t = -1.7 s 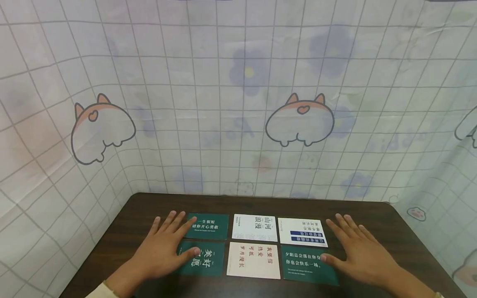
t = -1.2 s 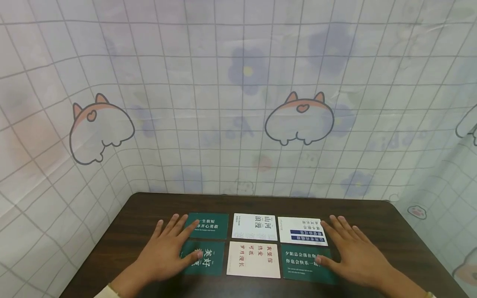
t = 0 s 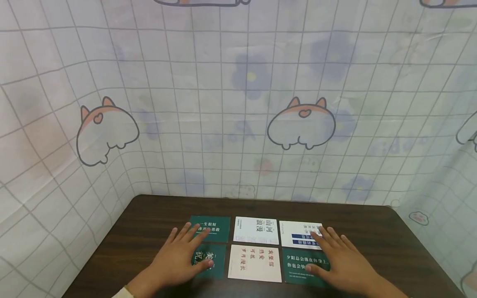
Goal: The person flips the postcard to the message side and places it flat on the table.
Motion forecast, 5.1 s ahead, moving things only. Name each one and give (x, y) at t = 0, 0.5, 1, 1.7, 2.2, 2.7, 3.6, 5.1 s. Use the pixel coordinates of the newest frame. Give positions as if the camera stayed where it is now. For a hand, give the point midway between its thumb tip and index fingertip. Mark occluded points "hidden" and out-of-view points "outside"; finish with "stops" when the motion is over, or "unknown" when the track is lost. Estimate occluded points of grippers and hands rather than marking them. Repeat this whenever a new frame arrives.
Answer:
right hand: (305, 245) (301, 247) (298, 249) (291, 251) (287, 251) (284, 252) (276, 253) (271, 257)

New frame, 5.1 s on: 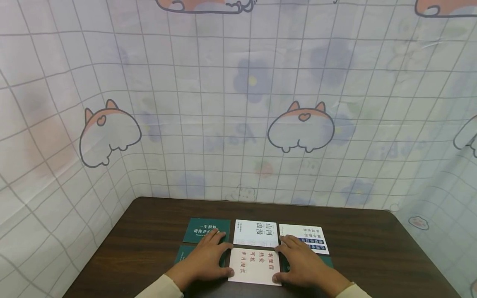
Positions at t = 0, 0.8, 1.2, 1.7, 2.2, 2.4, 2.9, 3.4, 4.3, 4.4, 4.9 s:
right hand: (271, 259) (271, 258) (271, 257) (274, 252) (278, 253) (278, 256) stops

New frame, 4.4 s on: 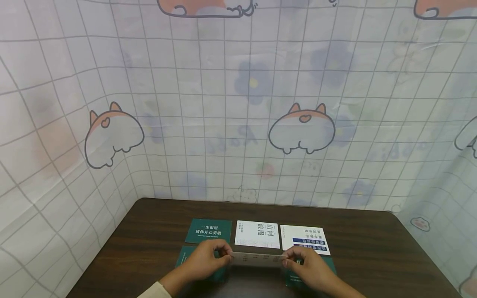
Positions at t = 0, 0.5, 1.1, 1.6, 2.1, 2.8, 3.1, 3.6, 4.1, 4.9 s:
left hand: (232, 253) (232, 254) (231, 255) (232, 255) (233, 257) (234, 261) (234, 262) (234, 266) (234, 265) (228, 260)
right hand: (279, 256) (279, 257) (280, 260) (279, 259) (277, 262) (275, 267) (275, 268) (275, 269) (275, 269) (268, 264)

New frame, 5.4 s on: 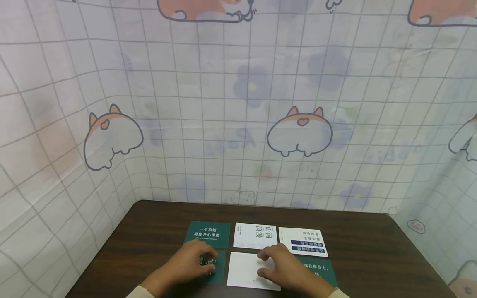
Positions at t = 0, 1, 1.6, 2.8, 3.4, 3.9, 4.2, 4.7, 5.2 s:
left hand: (217, 258) (201, 255) (193, 255) (182, 255) stops
right hand: (256, 262) (242, 259) (235, 257) (223, 257) stops

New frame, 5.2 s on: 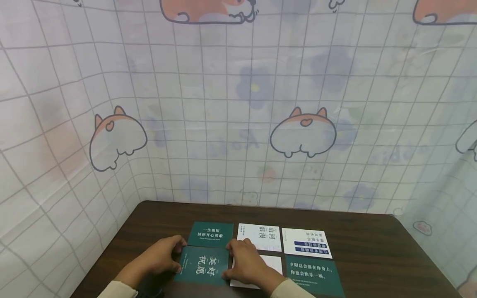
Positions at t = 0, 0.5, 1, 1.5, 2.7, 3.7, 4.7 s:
green postcard with four large white Chinese characters: (203, 265) (203, 264) (204, 262) (205, 261) (207, 256) (205, 253) (205, 259)

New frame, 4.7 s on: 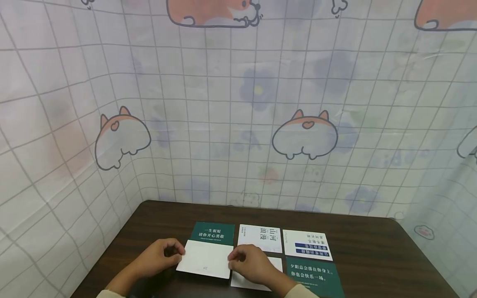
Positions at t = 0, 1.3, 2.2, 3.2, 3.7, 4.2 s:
left hand: (186, 251) (186, 261) (187, 262) (209, 256) (219, 258) (229, 261)
right hand: (229, 259) (226, 267) (226, 267) (242, 264) (252, 263) (262, 264)

